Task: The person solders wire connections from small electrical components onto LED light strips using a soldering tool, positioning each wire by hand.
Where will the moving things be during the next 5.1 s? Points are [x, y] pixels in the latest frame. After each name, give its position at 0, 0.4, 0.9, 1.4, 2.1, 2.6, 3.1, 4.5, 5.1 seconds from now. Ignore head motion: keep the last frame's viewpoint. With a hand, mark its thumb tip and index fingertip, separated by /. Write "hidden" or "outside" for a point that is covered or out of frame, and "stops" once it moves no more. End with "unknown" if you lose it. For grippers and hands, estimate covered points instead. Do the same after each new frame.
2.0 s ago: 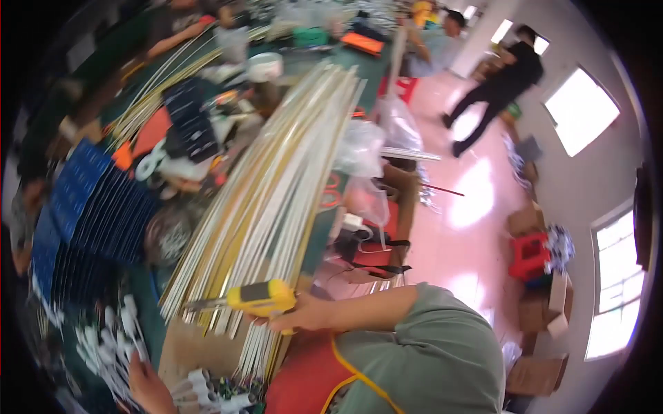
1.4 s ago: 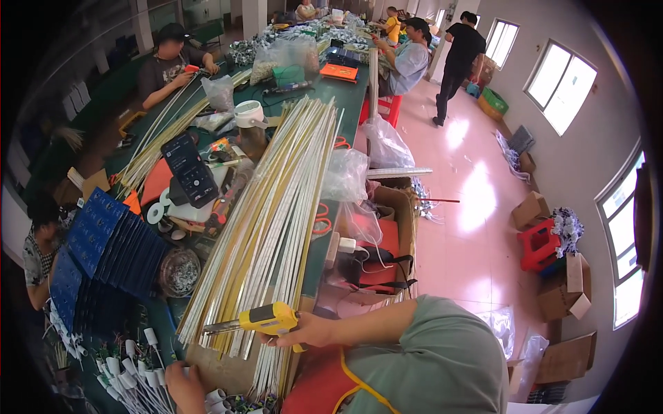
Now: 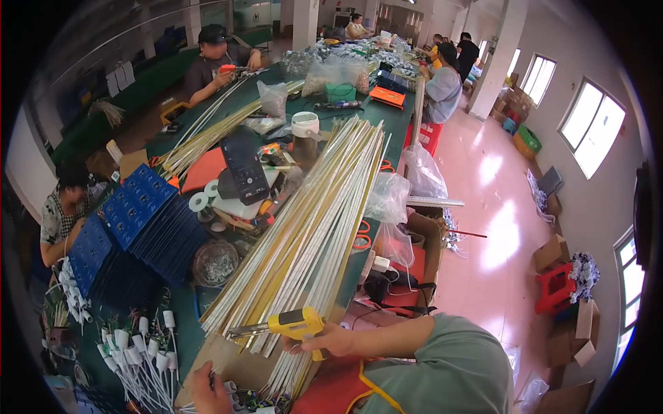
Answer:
yellow soldering gun: [294, 323] [299, 320] [301, 322] [296, 315] [272, 313] [286, 320] [336, 310] [345, 324] [357, 337]
left hand: [217, 377]/[211, 368] [246, 376]/[240, 369] [254, 380]/[249, 372] [280, 375]/[280, 369] [266, 363]/[263, 357] [265, 369]/[261, 359] [268, 363]/[263, 356] stops
right hand: [304, 349]/[284, 335] [307, 346]/[287, 333] [309, 345]/[291, 337] [303, 341]/[282, 328] [281, 338]/[265, 325] [296, 346]/[275, 328] [344, 340]/[319, 324] [342, 356]/[330, 347] [361, 367]/[341, 351]

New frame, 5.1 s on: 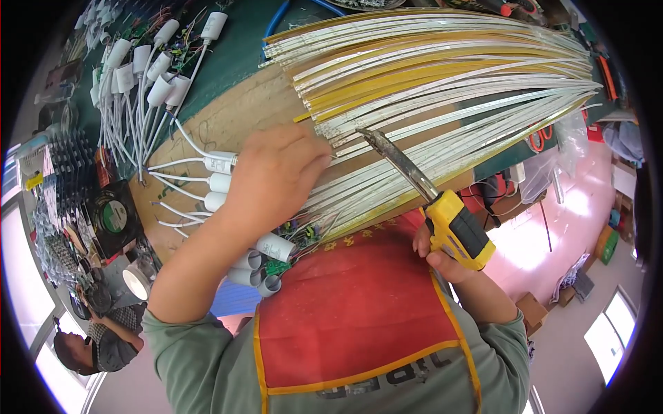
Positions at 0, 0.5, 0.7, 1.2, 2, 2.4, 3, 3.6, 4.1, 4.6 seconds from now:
yellow soldering gun: [454, 226] [455, 240] [455, 240] [459, 236] [465, 244] [461, 244] [456, 236] stops
right hand: [424, 262]/[422, 220] [424, 265]/[429, 255] [424, 261]/[427, 253] [427, 262]/[428, 237] [434, 266]/[436, 251] [430, 264]/[432, 256] [426, 259]/[427, 251] stops

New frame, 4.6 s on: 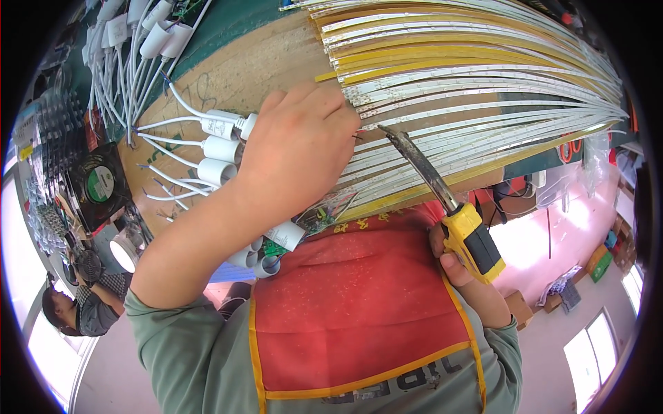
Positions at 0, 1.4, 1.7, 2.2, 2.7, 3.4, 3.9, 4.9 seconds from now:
yellow soldering gun: [471, 239] [471, 242] [471, 244] [466, 239] [465, 237] [463, 238] [463, 236] [457, 236]
right hand: [436, 254]/[437, 244] [436, 257]/[437, 246] [433, 259]/[437, 251] [432, 256]/[435, 246] [432, 253]/[435, 245] [431, 251]/[434, 230] [431, 250]/[435, 243] [419, 253]/[436, 229]

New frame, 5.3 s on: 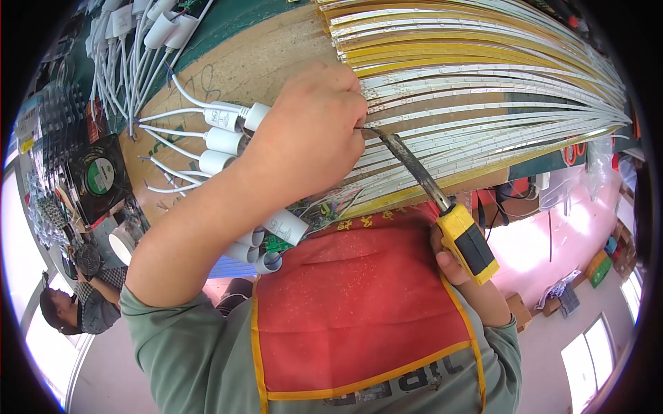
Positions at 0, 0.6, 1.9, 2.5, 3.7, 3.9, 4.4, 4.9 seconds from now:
yellow soldering gun: [465, 239] [471, 238] [470, 238] [471, 239] [469, 236] [469, 236] [491, 239] [536, 187]
right hand: [432, 252]/[432, 238] [437, 251]/[440, 243] [437, 246]/[438, 236] [437, 248]/[437, 235] [430, 250]/[437, 244] [430, 248]/[435, 245] [452, 253]/[452, 234] [509, 213]/[498, 153]

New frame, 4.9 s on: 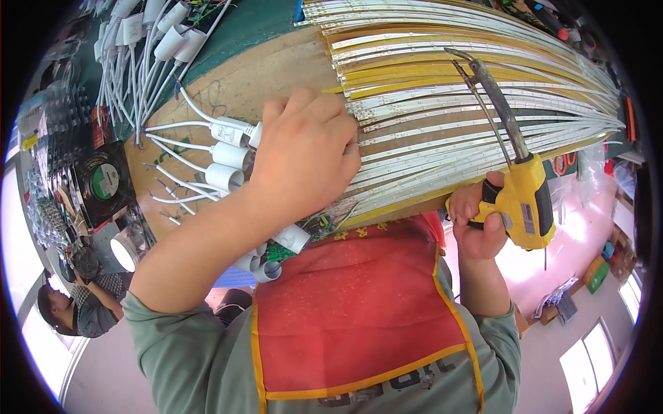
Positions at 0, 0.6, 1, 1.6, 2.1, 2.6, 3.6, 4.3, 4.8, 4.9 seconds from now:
yellow soldering gun: [523, 197] [524, 192] [522, 191] [518, 192] [499, 186] [493, 187] [503, 187] [502, 189] [455, 232] [448, 231]
white end cap with cable and circuit board: hidden hidden outside outside outside [241, 11] [242, 105] [256, 112] stops
left hand: [344, 144]/[342, 141] [338, 156]/[339, 135] [289, 155]/[308, 135] [291, 201]/[294, 160] outside [231, 47]/[244, 7] [315, 140]/[324, 127] [338, 143]/[348, 132] stops
right hand: [497, 222]/[487, 166] [499, 218]/[487, 164] [497, 221]/[487, 164] [490, 230]/[474, 168] [471, 219]/[465, 167] [467, 222]/[461, 167] [478, 224]/[464, 163] [474, 229]/[461, 165] [426, 258]/[426, 230] [422, 256]/[424, 226]

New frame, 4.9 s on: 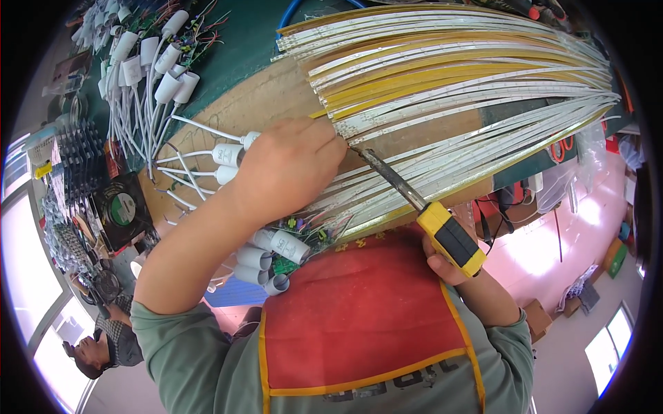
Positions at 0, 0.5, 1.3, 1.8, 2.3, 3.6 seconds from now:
right hand: [424, 261]/[424, 232] [421, 253]/[425, 237] [422, 251]/[425, 245] [429, 254]/[433, 249] [429, 255]/[433, 249] [426, 252]/[427, 240]

